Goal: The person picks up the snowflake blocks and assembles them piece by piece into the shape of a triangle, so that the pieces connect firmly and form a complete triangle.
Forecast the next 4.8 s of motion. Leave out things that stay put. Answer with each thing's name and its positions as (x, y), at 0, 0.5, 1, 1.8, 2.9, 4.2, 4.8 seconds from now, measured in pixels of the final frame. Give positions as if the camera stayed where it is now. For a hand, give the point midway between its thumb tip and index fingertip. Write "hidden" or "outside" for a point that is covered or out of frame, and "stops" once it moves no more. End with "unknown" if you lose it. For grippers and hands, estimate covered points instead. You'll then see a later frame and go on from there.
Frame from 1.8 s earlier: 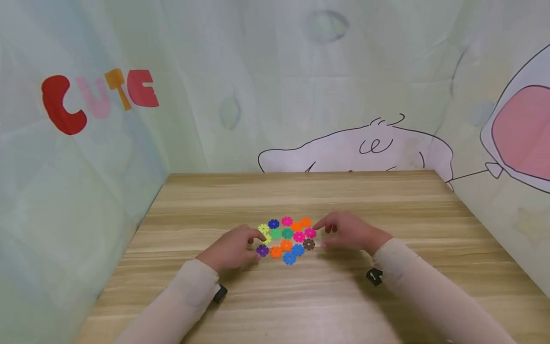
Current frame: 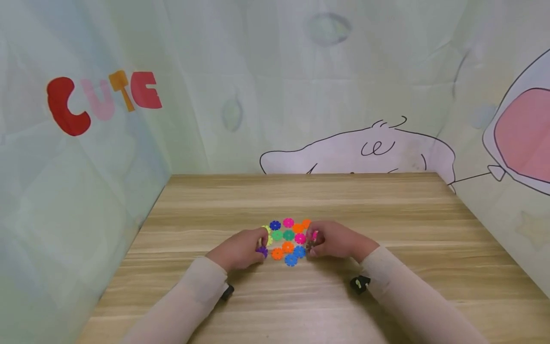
purple snowflake block: (262, 251) (273, 221) (277, 216) (279, 218) (280, 222) (275, 218) (272, 215)
brown snowflake block: (309, 246) (300, 224) (294, 216) (295, 219) (293, 219) (288, 215) (285, 212)
light blue snowflake block: (299, 252) (299, 252) (299, 252) (299, 252) (299, 252) (303, 252) (300, 218)
left hand: (256, 251) (264, 221) (267, 217) (268, 220) (274, 221) (269, 218) (266, 215)
right hand: (299, 247) (289, 224) (284, 217) (285, 220) (283, 222) (294, 253) (289, 218)

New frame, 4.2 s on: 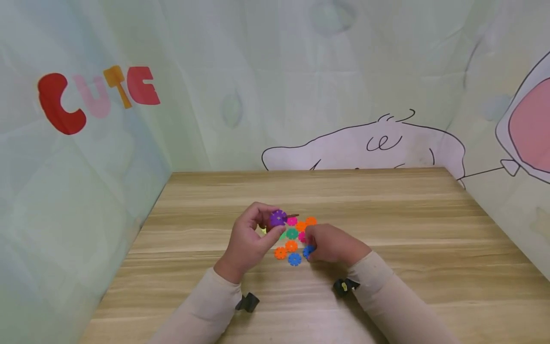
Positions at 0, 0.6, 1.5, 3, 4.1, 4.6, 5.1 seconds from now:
brown snowflake block: (292, 215) (288, 212) (290, 214) (299, 226) (291, 216) stops
light blue snowflake block: (308, 251) (304, 218) (302, 214) (316, 241) (321, 241) (320, 241) (309, 215)
left hand: (272, 218) (269, 215) (271, 217) (281, 225) (273, 218) stops
right hand: (298, 253) (292, 218) (290, 212) (296, 212) (313, 240) (310, 238) (298, 215)

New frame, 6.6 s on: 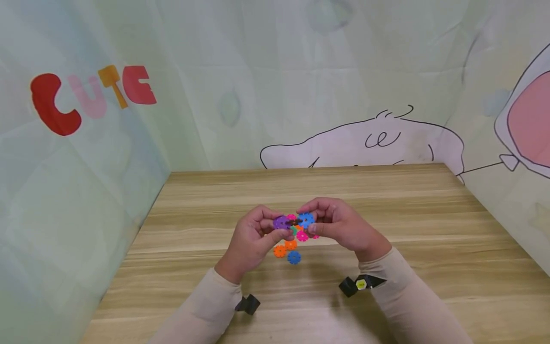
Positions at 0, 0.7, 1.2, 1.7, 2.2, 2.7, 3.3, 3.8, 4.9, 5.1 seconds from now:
purple snowflake block: (282, 224) (271, 224) (267, 227) (266, 227) (265, 227) (264, 226) (264, 227) stops
brown snowflake block: (294, 223) (283, 223) (277, 225) stops
light blue snowflake block: (306, 220) (295, 220) (288, 221) (287, 221) (288, 221) (286, 220) (287, 222) stops
blue snowflake block: (294, 257) (294, 257) (294, 257) (294, 257) (298, 259) (296, 234) (301, 217) stops
right hand: (292, 220) (285, 214) (285, 230) (283, 257) (291, 258) (287, 235) (292, 216) (292, 221) (304, 237) (308, 237)

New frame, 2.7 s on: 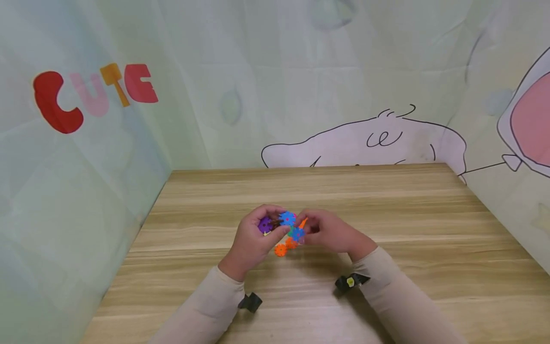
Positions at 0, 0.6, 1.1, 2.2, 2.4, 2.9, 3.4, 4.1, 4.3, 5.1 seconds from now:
blue snowflake block: (297, 233) (302, 216) (302, 219) (301, 219) (301, 219) (300, 217) stops
pink snowflake block: (315, 234) (315, 234) (315, 234) (317, 233) (320, 235) (315, 225) (314, 212) (311, 213) (309, 213) (306, 212)
right hand: (288, 234) (293, 215) (293, 220) (305, 236) (309, 237) (301, 226) (299, 210) (296, 210) stops

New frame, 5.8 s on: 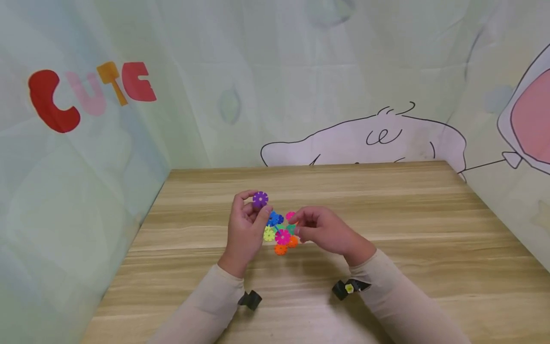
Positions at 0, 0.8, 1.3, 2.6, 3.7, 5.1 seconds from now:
purple snowflake block: (260, 199) (271, 202) (276, 204) (282, 209) (285, 213) (265, 209)
light blue snowflake block: (272, 219) (274, 225) (278, 227) (282, 232) (285, 236) (272, 231)
blue snowflake block: (278, 228) (272, 236) (277, 239) (280, 243) (283, 246) (273, 242)
pink snowflake block: (283, 237) (272, 247) (277, 249) (279, 252) (283, 255) (274, 251)
orange snowflake block: (293, 241) (296, 246) (303, 250) (297, 208) (299, 214) (278, 208)
left hand: (255, 199) (263, 200) (267, 202) (274, 208) (278, 213) (261, 208)
right hand: (282, 228) (287, 247) (294, 250) (287, 210) (287, 215) (284, 236)

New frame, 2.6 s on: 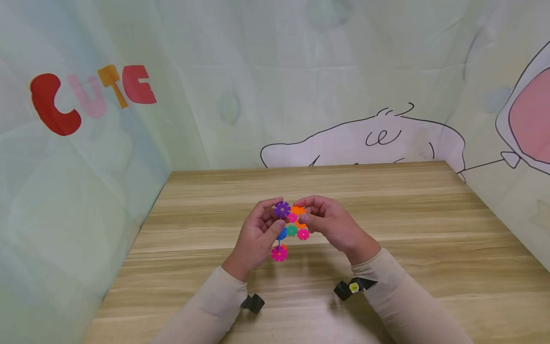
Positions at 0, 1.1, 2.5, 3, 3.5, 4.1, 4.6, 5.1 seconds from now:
purple snowflake block: (282, 210) (285, 214) (265, 210) (262, 212) (262, 214) (266, 215) (269, 218) (271, 220)
light blue snowflake block: (282, 233) (285, 237) (272, 232) (270, 234) (268, 236) (273, 237) (276, 241) (278, 243)
pink snowflake block: (279, 253) (283, 255) (274, 252) (274, 255) (269, 259) (275, 258) (278, 261) (278, 262)
orange snowflake block: (297, 209) (299, 214) (278, 209) (275, 210) (274, 214) (279, 213) (282, 217) (283, 219)
orange snowflake block: (283, 247) (283, 247) (283, 247) (289, 253) (294, 259) (298, 212) stops
left hand: (274, 209) (278, 214) (261, 209) (259, 211) (257, 211) (265, 210) (269, 215) (274, 216)
right hand: (287, 211) (287, 216) (284, 237) (280, 255) (286, 258) (286, 213) stops

